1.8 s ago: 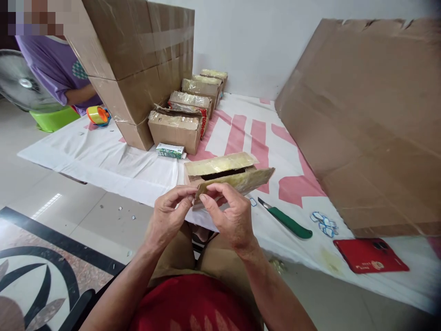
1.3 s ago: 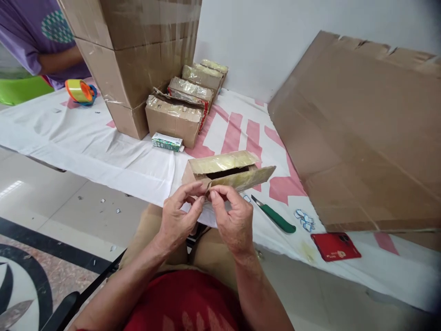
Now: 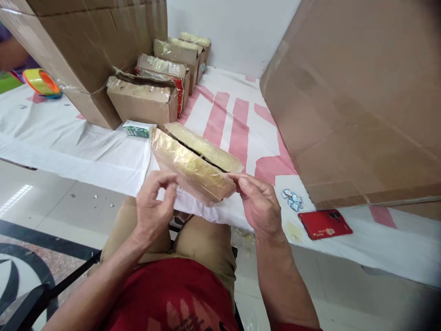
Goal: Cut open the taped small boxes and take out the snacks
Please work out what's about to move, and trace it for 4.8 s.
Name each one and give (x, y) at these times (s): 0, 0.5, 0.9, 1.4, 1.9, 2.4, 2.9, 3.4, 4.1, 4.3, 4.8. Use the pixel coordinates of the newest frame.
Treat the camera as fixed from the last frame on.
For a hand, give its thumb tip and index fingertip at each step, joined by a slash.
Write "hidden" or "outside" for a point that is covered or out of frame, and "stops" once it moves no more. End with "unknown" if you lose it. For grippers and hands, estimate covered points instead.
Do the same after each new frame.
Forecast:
left hand: (173, 181)/(175, 176) (218, 202)/(219, 206) (218, 200)/(221, 208) (219, 195)/(221, 202) (218, 193)/(219, 202) (217, 193)/(215, 199) (214, 193)/(213, 198) (215, 191)/(213, 198) (219, 189)/(216, 199) (218, 189)/(214, 200) (212, 187)/(209, 192)
right hand: (238, 177)/(223, 175) (220, 197)/(217, 184) (219, 202)/(215, 192) (221, 195)/(211, 193) (221, 196)/(210, 194) (222, 195)/(213, 195) (221, 194)/(214, 195) (220, 197)/(218, 190) (224, 190)/(218, 192) (224, 189)/(217, 191) (226, 187)/(220, 188)

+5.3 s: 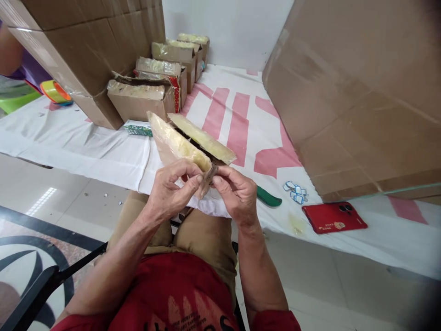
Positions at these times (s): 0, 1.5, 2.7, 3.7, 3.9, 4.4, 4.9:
small cardboard box with yellowish taped flaps: (190, 148) (198, 154) (186, 153) stops
left hand: (203, 174)/(200, 183) (160, 146)/(163, 135) (160, 148)/(159, 147) (157, 150)/(157, 145) (165, 147)/(168, 141) (167, 140)/(168, 144) (171, 141)/(171, 144)
right hand: (212, 177)/(207, 172) (242, 146)/(243, 135) (202, 139)/(198, 142) (198, 145)/(197, 148) (199, 147)/(198, 150) (199, 149)/(188, 157) (194, 141)/(190, 132)

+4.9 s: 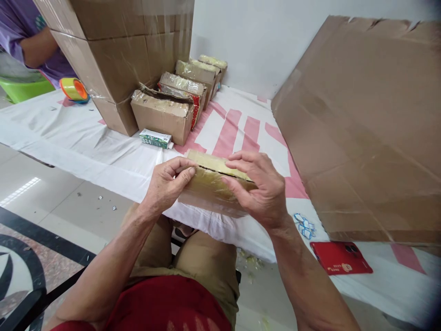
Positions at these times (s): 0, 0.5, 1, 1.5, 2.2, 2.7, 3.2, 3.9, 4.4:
small cardboard box with yellowish taped flaps: (217, 184) (214, 179) (214, 180) (215, 179) (214, 180) (222, 182) (227, 184) (223, 189) (233, 187)
strip of clear packing tape: hidden hidden hidden hidden (203, 171) (205, 178) (226, 192) (222, 200) (239, 202)
left hand: (199, 170)/(196, 170) (195, 169)/(197, 170) (196, 169)/(197, 169) (197, 167)/(196, 169) (199, 167)/(199, 172) (197, 165)/(196, 169) (202, 164)/(199, 167) (197, 186)/(199, 183) (230, 172)/(218, 178)
right hand: (225, 174)/(223, 165) (218, 172)/(212, 178) (216, 180)/(209, 183) (211, 179)/(213, 172) (211, 178)/(202, 179) (219, 199)/(209, 204) (250, 210)/(238, 212) (230, 202)/(226, 212) (231, 207)/(230, 224)

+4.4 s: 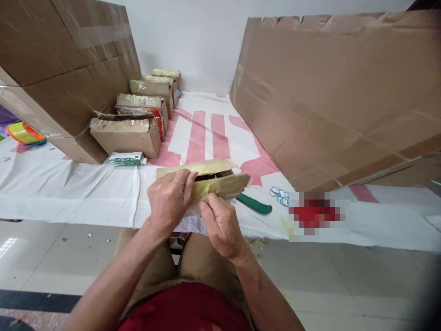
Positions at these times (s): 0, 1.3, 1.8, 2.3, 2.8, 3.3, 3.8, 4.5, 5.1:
small cardboard box with yellowish taped flaps: (200, 184) (185, 181) (185, 181) (185, 181) (185, 181) (185, 181) (182, 173) (178, 173) (165, 174)
strip of clear packing tape: (207, 195) (264, 203) (209, 204) (226, 255) (239, 260) hidden hidden hidden hidden
left hand: (192, 172)/(186, 179) (177, 182)/(180, 180) (217, 217)/(207, 223) (214, 244)/(223, 238) (237, 261)/(236, 250) (208, 241)/(213, 240) (151, 181)/(143, 165) (149, 189)/(147, 183) (144, 172)/(148, 168)
right hand: (201, 202)/(205, 217) (288, 228)/(283, 240) (281, 265)/(238, 249) (235, 243)/(229, 248) (241, 262)/(236, 251) (277, 254)/(271, 249) (198, 171)/(194, 162) (199, 181)/(194, 181) (172, 168)/(166, 165)

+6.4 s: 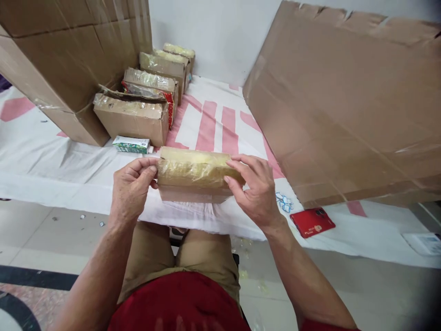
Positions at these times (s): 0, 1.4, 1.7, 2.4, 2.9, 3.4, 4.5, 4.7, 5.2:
small cardboard box with yellowish taped flaps: (196, 176) (206, 184) (205, 185) (196, 185) (205, 176) (208, 182) (207, 174) (205, 174) (205, 168)
left hand: (158, 166)/(161, 163) (159, 192)/(153, 189) (157, 195)/(153, 193) (154, 171)/(150, 172) (169, 166)/(162, 161) (171, 171)/(164, 166) (183, 167)/(190, 156) (175, 152)/(172, 145) (235, 237)/(240, 206)
right hand: (227, 174)/(219, 165) (235, 198)/(231, 203) (232, 210)/(233, 206) (212, 176)/(204, 176) (232, 152)/(222, 153) (217, 152)/(212, 152) (223, 180)/(213, 156) (221, 171)/(213, 155) (228, 166)/(221, 164)

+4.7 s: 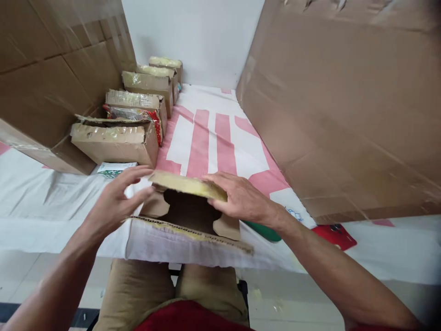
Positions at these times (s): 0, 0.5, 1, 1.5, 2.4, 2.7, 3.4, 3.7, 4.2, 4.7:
small cardboard box with yellowish taped flaps: (189, 210) (185, 205) (193, 227) (157, 268) (137, 281) (134, 281) (130, 284) (130, 285) (134, 278) (133, 279)
left hand: (152, 187)/(152, 175) (228, 293)/(228, 261) (229, 273)/(229, 257) (168, 301)/(174, 303) (168, 318)/(173, 309) (168, 314)/(172, 301) (168, 314)/(172, 304) (159, 310)/(170, 308) (153, 308)/(168, 308) (150, 318)/(167, 307)
right hand: (210, 199)/(200, 181) (214, 200)/(206, 197) (224, 229)/(227, 227) (192, 307)/(183, 294) (188, 310)/(178, 314) (183, 306)/(177, 314) (174, 311)/(167, 313) (167, 316)/(157, 327) (172, 303)/(167, 305) (169, 302)/(168, 297)

